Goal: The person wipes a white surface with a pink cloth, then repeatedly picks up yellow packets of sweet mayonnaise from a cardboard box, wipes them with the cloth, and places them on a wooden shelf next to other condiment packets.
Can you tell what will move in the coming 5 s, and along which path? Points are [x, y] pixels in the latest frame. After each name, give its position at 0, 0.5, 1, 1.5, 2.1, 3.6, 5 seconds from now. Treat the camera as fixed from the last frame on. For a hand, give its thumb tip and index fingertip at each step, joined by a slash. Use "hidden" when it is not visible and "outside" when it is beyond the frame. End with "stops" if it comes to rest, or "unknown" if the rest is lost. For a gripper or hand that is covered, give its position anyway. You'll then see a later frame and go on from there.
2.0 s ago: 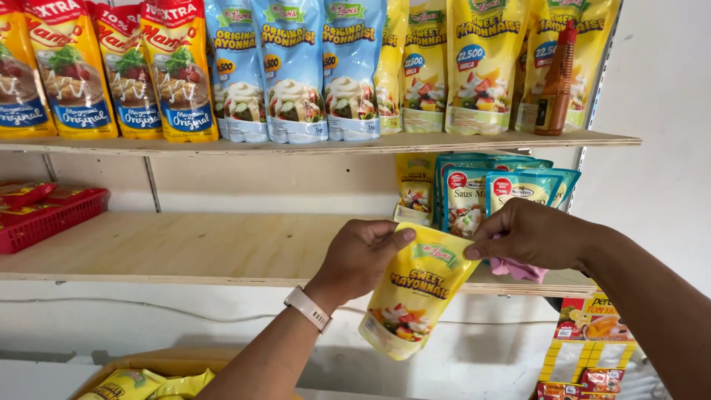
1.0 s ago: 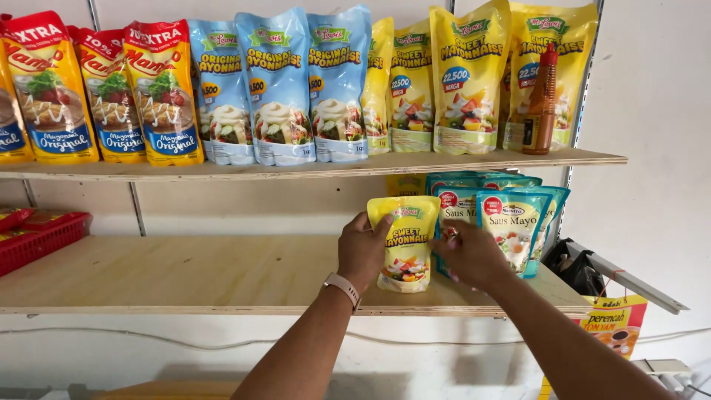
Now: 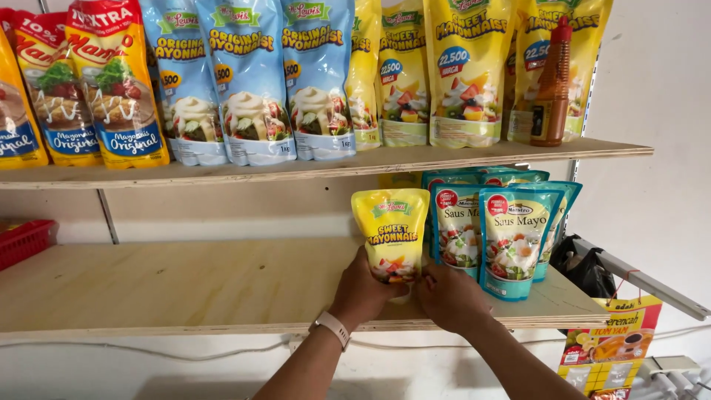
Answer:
yellow sweet mayonnaise pouch: [392, 241] [400, 215] [404, 212] [409, 211] [410, 212] [384, 218] hidden
pink cloth: [470, 308] [495, 306] [499, 309] [496, 309] [496, 305] outside outside
left hand: [409, 287]/[387, 250] [412, 252]/[392, 223] [418, 246]/[399, 220] [421, 248]/[402, 220] [412, 251]/[398, 231] outside outside
right hand: [422, 284]/[428, 281] [418, 294]/[421, 282] [419, 294]/[419, 283] [416, 294]/[417, 287] [417, 291]/[420, 287] outside outside

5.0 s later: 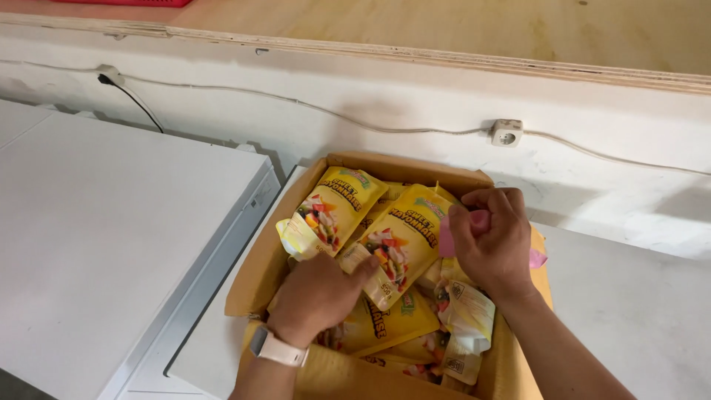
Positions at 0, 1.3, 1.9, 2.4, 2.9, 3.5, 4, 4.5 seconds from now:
yellow sweet mayonnaise pouch: [398, 244] [381, 228] [325, 226] [331, 233] [327, 220] [289, 235] [325, 224] [303, 228]
pink cloth: [461, 230] [368, 204] [378, 190] [286, 233] [352, 211] [339, 191] [303, 264] [394, 208]
left hand: [373, 256]/[338, 281] [337, 215]/[348, 216] [287, 226]/[304, 230] [279, 220]/[293, 223] [284, 220]/[299, 219] [253, 220]/[271, 224] [308, 246]/[304, 216] [287, 236]/[274, 208]
right hand: [456, 208]/[466, 204] [380, 212]/[369, 200] [384, 190]/[369, 180] [331, 237]/[290, 218] [346, 218]/[312, 203] [361, 210]/[341, 184] [324, 280]/[292, 256] [395, 221]/[397, 213]

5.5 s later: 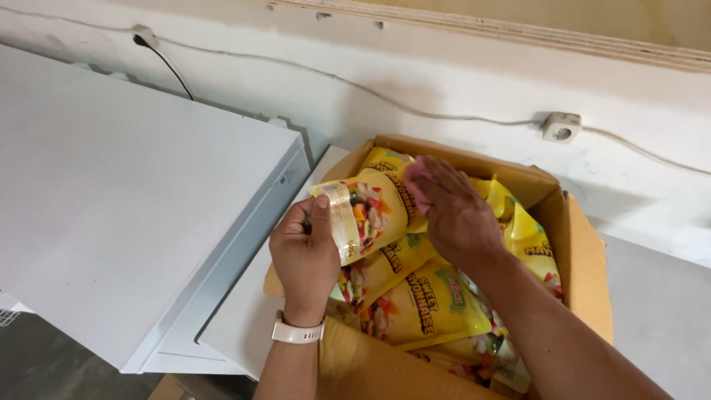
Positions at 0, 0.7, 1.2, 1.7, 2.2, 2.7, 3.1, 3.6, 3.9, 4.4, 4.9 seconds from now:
yellow sweet mayonnaise pouch: [372, 211] [373, 227] [374, 216] [360, 229] [357, 221] [362, 212] [352, 208] [377, 196] [394, 187] [370, 238] [388, 225]
pink cloth: [418, 182] [355, 160] [439, 194] [419, 242] [426, 236] [431, 222] [447, 206] [444, 212] [465, 203] [390, 212] [454, 186]
left hand: [321, 194]/[330, 204] [334, 202]/[351, 207] [317, 192]/[326, 199] [289, 187]/[303, 195] [279, 191]/[297, 203] [286, 190]/[302, 204] [269, 198]/[290, 203] [319, 191]/[320, 198] [356, 236]/[340, 215] [336, 216]/[337, 224] [339, 217]/[343, 224]
right hand: [433, 199]/[412, 173] [380, 199]/[363, 165] [405, 247]/[394, 228] [420, 228]/[420, 227] [423, 197]/[417, 196] [429, 176]/[426, 199] [447, 174]/[450, 178] [456, 171]/[451, 198] [473, 163]/[459, 185] [388, 181]/[390, 168] [437, 182]/[442, 170]

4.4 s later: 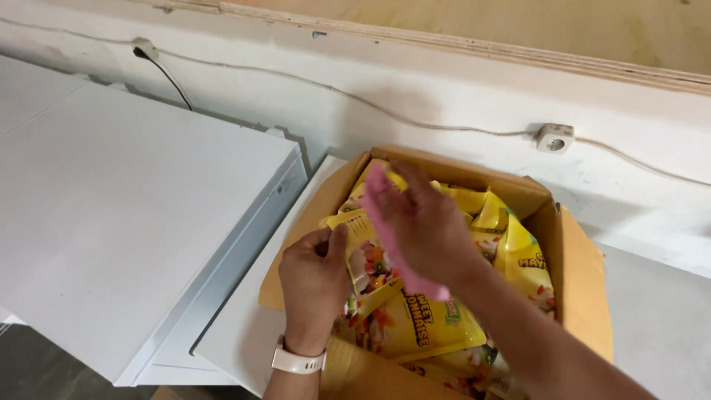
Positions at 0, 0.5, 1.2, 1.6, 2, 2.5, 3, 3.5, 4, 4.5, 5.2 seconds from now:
yellow sweet mayonnaise pouch: [369, 253] [387, 241] [388, 235] [373, 225] [375, 230] [379, 213] [370, 227] [363, 224] [349, 213] [394, 227] [666, 291]
pink cloth: [389, 228] [451, 202] [346, 213] [395, 180] [444, 223] [419, 212] [429, 218] [394, 189] [440, 197] [424, 171] [625, 183]
left hand: [335, 232]/[336, 239] [339, 233]/[342, 239] [342, 225]/[342, 223] [328, 225]/[327, 215] [327, 223]/[327, 212] [332, 220]/[336, 219] [315, 221]/[322, 219] [313, 222]/[319, 221] [298, 223]/[306, 223] [371, 233]/[368, 230] [582, 247]/[580, 242]
right hand: [387, 198]/[388, 184] [435, 197]/[439, 186] [376, 227]/[358, 203] [398, 201]/[394, 179] [450, 250]/[427, 242] [429, 249]/[415, 235] [432, 233]/[428, 229] [405, 209]/[399, 194] [448, 213]/[430, 190] [417, 175]/[414, 173] outside/[633, 178]

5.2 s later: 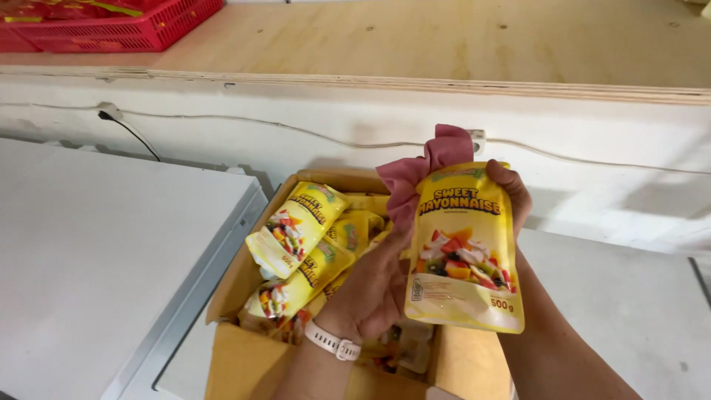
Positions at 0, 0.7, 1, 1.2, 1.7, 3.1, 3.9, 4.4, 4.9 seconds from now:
yellow sweet mayonnaise pouch: [463, 247] outside outside outside outside outside outside outside outside
pink cloth: [422, 169] outside outside outside outside outside outside outside outside
left hand: [399, 223]/[415, 220] outside outside outside outside outside outside outside outside
right hand: [498, 162]/[429, 164] outside outside outside outside outside outside outside outside

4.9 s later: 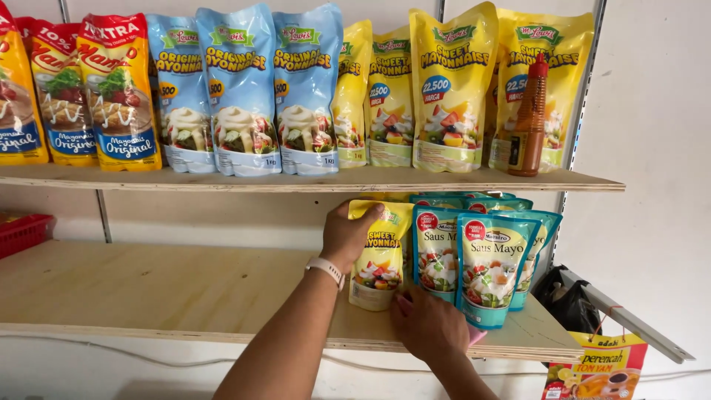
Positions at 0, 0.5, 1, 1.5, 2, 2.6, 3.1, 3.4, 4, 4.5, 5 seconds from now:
yellow sweet mayonnaise pouch: [379, 254] [385, 246] [390, 244] [399, 249] [393, 246] [399, 246] [396, 246] [396, 246] [396, 244] [387, 240] [387, 240]
pink cloth: [475, 334] [474, 326] [474, 326] [478, 331] [471, 331] [474, 330] [475, 329] [474, 331] [473, 329] [464, 325] [326, 374]
left hand: [380, 207]/[375, 205] [386, 199]/[378, 198] [394, 190]/[383, 190] [408, 207]/[391, 189] [381, 239]/[374, 236] [392, 203]/[389, 199] [361, 210]/[377, 207] [382, 215]/[370, 206] [378, 209]/[376, 211] [393, 276]/[374, 267] [328, 376]/[321, 381]
right hand: [396, 300]/[407, 303] [389, 311]/[385, 298] [387, 312]/[386, 302] [389, 313]/[390, 301] [384, 315]/[387, 307] [387, 313]/[389, 306] [387, 312]/[389, 304] [387, 312]/[389, 302] [388, 311]/[390, 303] [391, 310]/[404, 304] [329, 375]/[320, 354]

